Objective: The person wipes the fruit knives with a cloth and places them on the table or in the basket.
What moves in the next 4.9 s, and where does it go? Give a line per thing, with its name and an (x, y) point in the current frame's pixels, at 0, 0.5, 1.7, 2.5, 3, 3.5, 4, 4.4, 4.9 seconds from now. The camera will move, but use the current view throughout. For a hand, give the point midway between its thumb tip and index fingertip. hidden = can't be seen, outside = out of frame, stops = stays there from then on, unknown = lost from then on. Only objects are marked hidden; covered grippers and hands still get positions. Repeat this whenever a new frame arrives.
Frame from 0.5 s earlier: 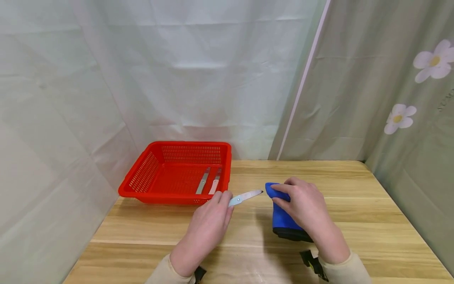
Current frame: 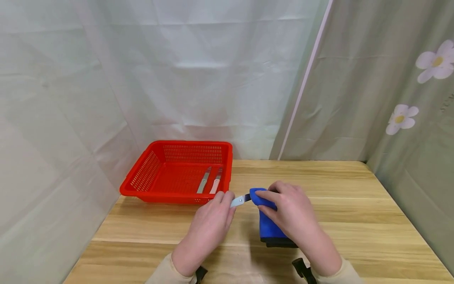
blue cloth with dark underside: (270, 222) (266, 225) (279, 218) (279, 215) (272, 218) (268, 222) (266, 226) (268, 223) (274, 218)
right hand: (250, 202) (246, 206) (262, 197) (260, 194) (252, 197) (248, 202) (243, 206) (247, 204) (254, 199)

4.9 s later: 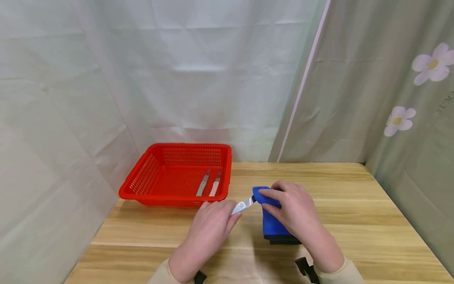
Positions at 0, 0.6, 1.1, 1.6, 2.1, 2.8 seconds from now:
fruit knife with light blue handle: (240, 207) (241, 207) (220, 195) (202, 179) (196, 174) (194, 176)
blue cloth with dark underside: (273, 220) (280, 217) (284, 222) (285, 233) (278, 238) (270, 242)
left hand: (232, 216) (231, 216) (209, 204) (188, 190) (184, 186) (183, 184)
right hand: (254, 200) (261, 197) (265, 203) (261, 212) (254, 216) (246, 221)

